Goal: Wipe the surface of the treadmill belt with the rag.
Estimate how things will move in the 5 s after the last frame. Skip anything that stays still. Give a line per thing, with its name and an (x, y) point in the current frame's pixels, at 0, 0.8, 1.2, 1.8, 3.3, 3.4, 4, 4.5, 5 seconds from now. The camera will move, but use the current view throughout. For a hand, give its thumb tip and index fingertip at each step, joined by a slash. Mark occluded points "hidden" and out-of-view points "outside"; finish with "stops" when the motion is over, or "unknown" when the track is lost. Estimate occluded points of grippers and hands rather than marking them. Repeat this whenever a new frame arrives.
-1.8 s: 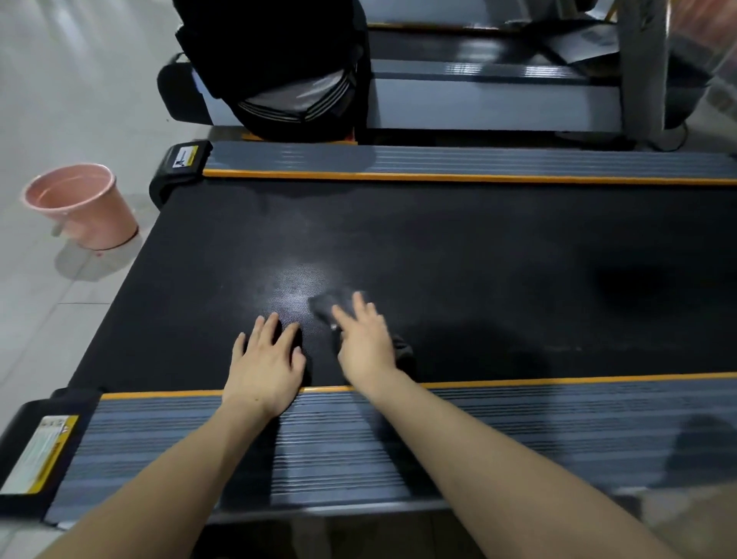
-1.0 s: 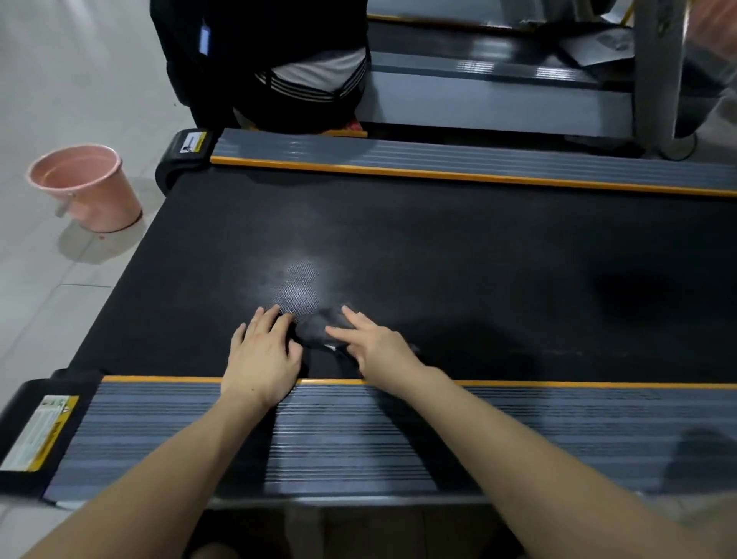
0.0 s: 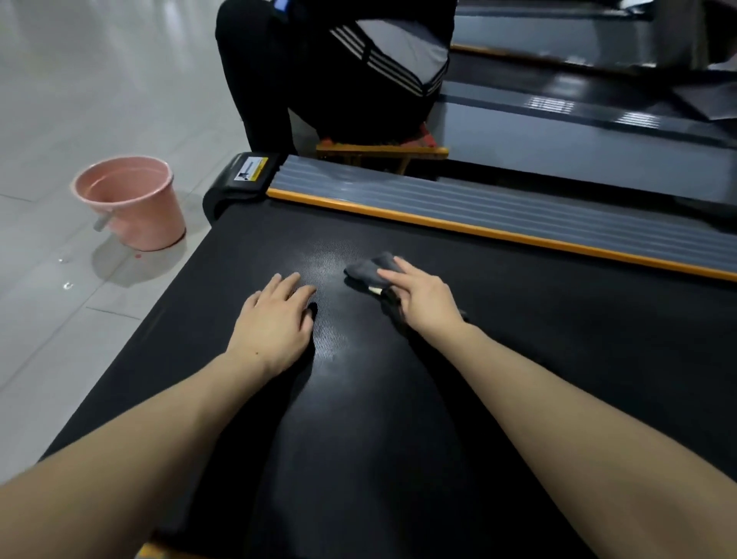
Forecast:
dark gray cloth rag: (383, 280) (302, 224) (401, 240) (415, 241) (317, 329) (344, 269) (313, 276) (287, 294) (276, 294)
left hand: (306, 310)/(310, 286) (256, 267)/(261, 252) (258, 266)/(262, 251) (258, 268)/(256, 252) (249, 268)/(248, 258) (241, 275)/(245, 266) (231, 297)/(230, 274) stops
right hand: (395, 288)/(380, 274) (305, 234)/(297, 223) (397, 244)/(400, 235) (414, 246)/(414, 236) (344, 332)/(323, 323) (362, 275)/(346, 264) (326, 279)/(318, 270) (303, 307)/(298, 279) (292, 304)/(286, 281)

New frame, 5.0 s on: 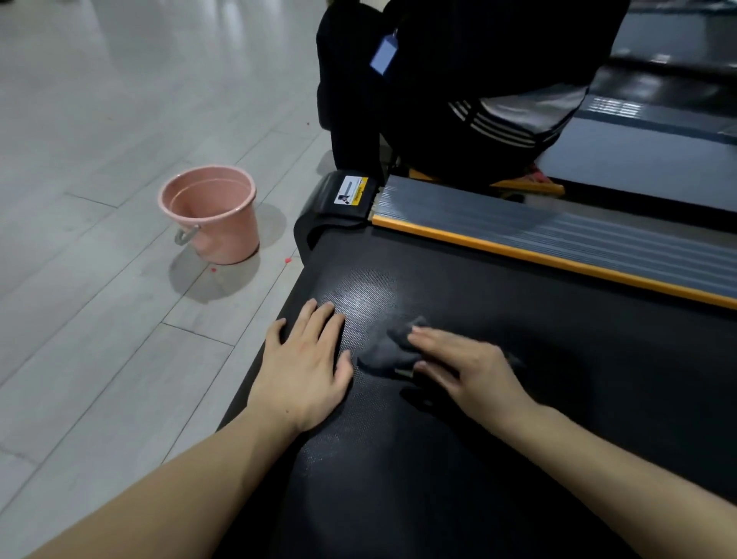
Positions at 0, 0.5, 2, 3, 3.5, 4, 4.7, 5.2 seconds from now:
dark gray cloth rag: (398, 350) (384, 321) (519, 310) (440, 532) (416, 489) (400, 350) (364, 384) (396, 272)
left hand: (345, 351)/(336, 318) (343, 349)/(333, 317) (409, 418)/(404, 384) (375, 520)/(378, 453) (341, 528)/(351, 448) (303, 481)/(316, 408) (313, 460)/(318, 393) (318, 445)/(322, 389)
right hand: (418, 365)/(411, 336) (401, 330)/(399, 308) (525, 316)/(521, 294) outside/(439, 516) (441, 495)/(430, 455) (410, 360)/(409, 334) (385, 385)/(381, 359) (399, 276)/(401, 258)

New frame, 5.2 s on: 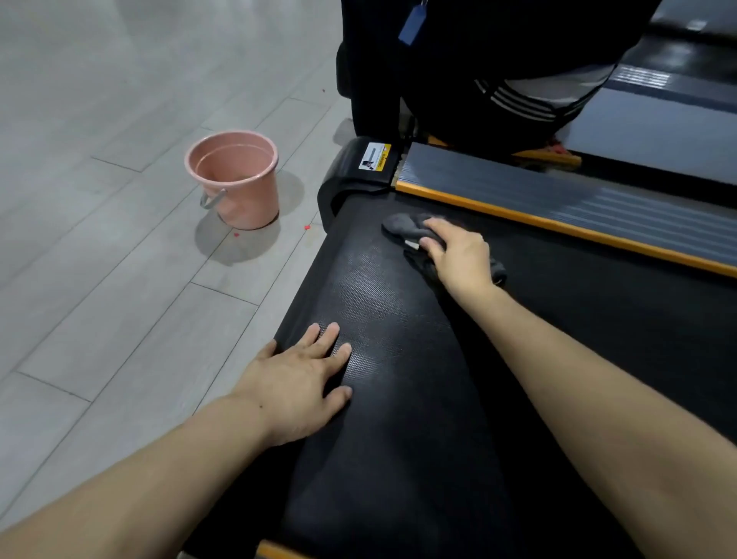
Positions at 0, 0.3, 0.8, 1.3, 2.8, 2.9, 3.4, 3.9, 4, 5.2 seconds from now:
dark gray cloth rag: (419, 235) (380, 396) (361, 466) (426, 376) (474, 488) (465, 518) (556, 336) (547, 361) (551, 352) outside
left hand: (351, 382)/(352, 337) (324, 370)/(337, 334) (304, 428)/(319, 372) (307, 438)/(320, 379) (413, 422)/(422, 368) (414, 422)/(421, 366) (425, 419)/(430, 363) (437, 423)/(443, 367) (432, 428)/(438, 370) (396, 499)/(411, 432)
right hand: (422, 239)/(424, 222) (401, 411)/(392, 383) (386, 474)/(379, 440) (440, 385)/(435, 353) (497, 520)/(478, 467) outside/(469, 506) (566, 366)/(564, 330) (569, 377)/(549, 362) (568, 374)/(556, 352) outside

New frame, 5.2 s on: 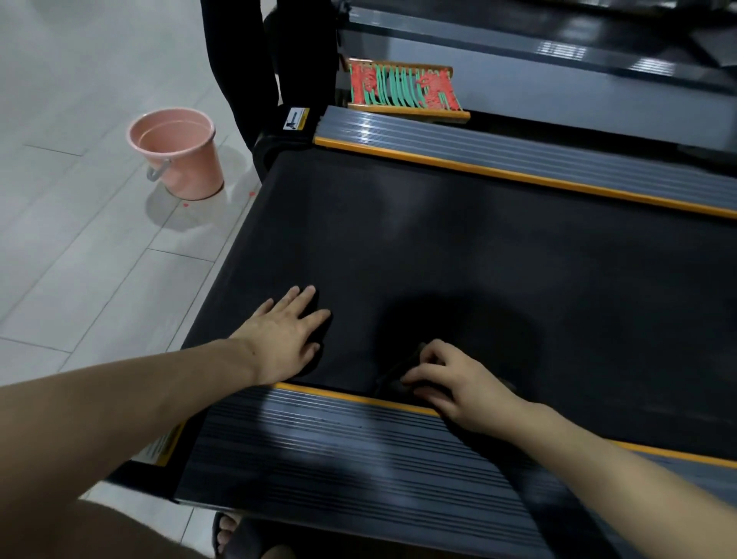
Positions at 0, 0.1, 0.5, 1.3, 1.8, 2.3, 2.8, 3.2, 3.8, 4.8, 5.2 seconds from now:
dark gray cloth rag: (405, 373) (398, 369) (347, 350) (292, 163) (278, 152) (267, 153) (266, 162) (235, 238) (215, 296) (208, 335) (213, 273)
left hand: (318, 341)/(328, 303) (313, 343)/(323, 305) (270, 317)/(273, 281) (242, 252)/(238, 225) (246, 253)/(241, 225) (244, 253)/(241, 225) (242, 256)/(237, 228) (214, 268)/(209, 249) (174, 271)/(172, 250) (145, 292)/(150, 274) (139, 279)/(140, 272)
right hand: (417, 392)/(405, 378) (408, 374)/(400, 359) (356, 353)/(349, 340) (295, 165)/(293, 159) (281, 149)/(279, 145) (271, 150)/(268, 145) (270, 160)/(265, 153) (246, 247)/(236, 238) (232, 303)/(215, 291) (230, 333)/(208, 332) (217, 267)/(210, 259)

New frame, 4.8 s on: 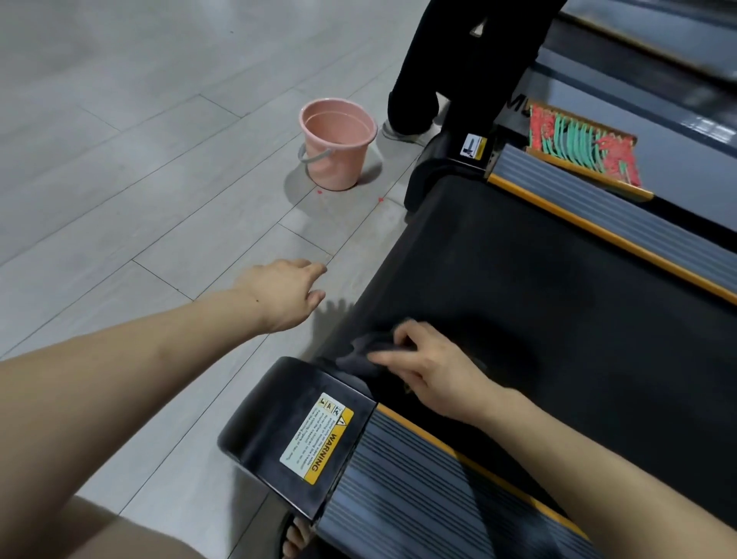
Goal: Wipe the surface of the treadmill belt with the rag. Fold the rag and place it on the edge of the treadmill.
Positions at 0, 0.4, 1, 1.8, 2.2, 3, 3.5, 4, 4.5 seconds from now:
dark gray cloth rag: (371, 355) (375, 285) (383, 359) (614, 514) outside outside outside outside outside
left hand: (320, 287)/(320, 267) (317, 272)/(312, 262) (341, 272)/(339, 255) (537, 438)/(523, 412) outside outside outside (522, 538)/(507, 542) (476, 490)/(464, 482)
right hand: (393, 361)/(371, 351) (383, 281)/(377, 270) (401, 373)/(386, 355) (633, 540)/(655, 493) outside outside outside outside (592, 548)/(593, 536)

